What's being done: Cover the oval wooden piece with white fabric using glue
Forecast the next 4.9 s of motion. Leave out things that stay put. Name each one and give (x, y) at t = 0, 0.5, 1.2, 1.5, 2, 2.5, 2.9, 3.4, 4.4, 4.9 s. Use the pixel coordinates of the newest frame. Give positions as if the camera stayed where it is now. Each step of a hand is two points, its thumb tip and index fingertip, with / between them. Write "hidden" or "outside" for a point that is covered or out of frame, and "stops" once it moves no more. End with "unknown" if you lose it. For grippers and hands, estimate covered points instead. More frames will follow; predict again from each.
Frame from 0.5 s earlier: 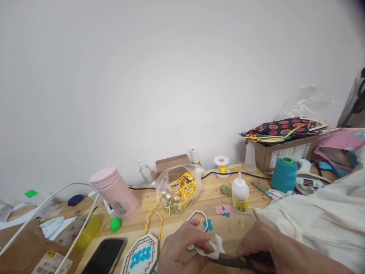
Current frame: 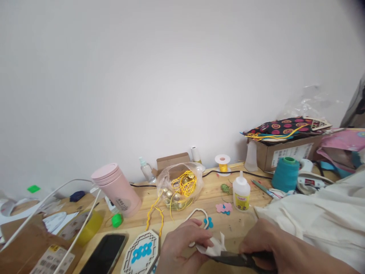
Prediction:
black scissors: (246, 260) (247, 252) (248, 253) (245, 250) (247, 251) (245, 254) (245, 252) (245, 251) (246, 241) (247, 235)
oval wooden piece with white fabric: (210, 248) (210, 246) (208, 249) (207, 246) (211, 245) (211, 248) (210, 249) (209, 250) (205, 245) (197, 233)
left hand: (215, 244)/(213, 240) (205, 244)/(211, 234) (204, 254)/(217, 233) (202, 250)/(219, 230) (215, 257)/(216, 227) (213, 259)/(218, 232) (215, 263)/(219, 234) (214, 261)/(217, 232) (206, 242)/(202, 236) (203, 230)/(206, 233)
right hand: outside/(254, 273) outside/(256, 269) (266, 271)/(260, 261) (268, 262)/(257, 264) outside/(262, 265) outside/(262, 269) outside/(258, 269) outside/(254, 260) outside/(237, 244) (235, 248)/(233, 242)

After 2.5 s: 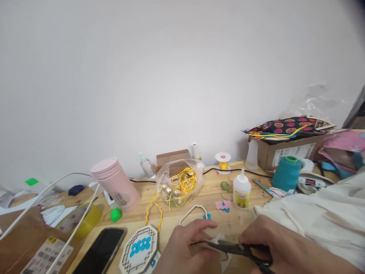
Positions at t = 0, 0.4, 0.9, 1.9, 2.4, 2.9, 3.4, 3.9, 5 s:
black scissors: (244, 250) (244, 249) (244, 248) (246, 238) (248, 232) (248, 220) (247, 224) (236, 228) (237, 228)
oval wooden piece with white fabric: (210, 244) (209, 245) (208, 246) (205, 241) (197, 229) (216, 231) (223, 250) (194, 237) (200, 239)
left hand: (212, 255)/(217, 228) (214, 259)/(218, 231) (213, 257)/(217, 228) (205, 239)/(201, 232) (202, 226)/(206, 229) (229, 244)/(239, 243) (226, 244)/(220, 228) (195, 213)/(190, 209) (200, 215)/(195, 210)
right hand: outside/(261, 266) outside/(256, 266) (266, 272)/(252, 257) outside/(236, 240) (235, 244)/(233, 238) (228, 231)/(235, 228) (235, 239)/(230, 228) (235, 242)/(237, 238) (235, 233)/(232, 222)

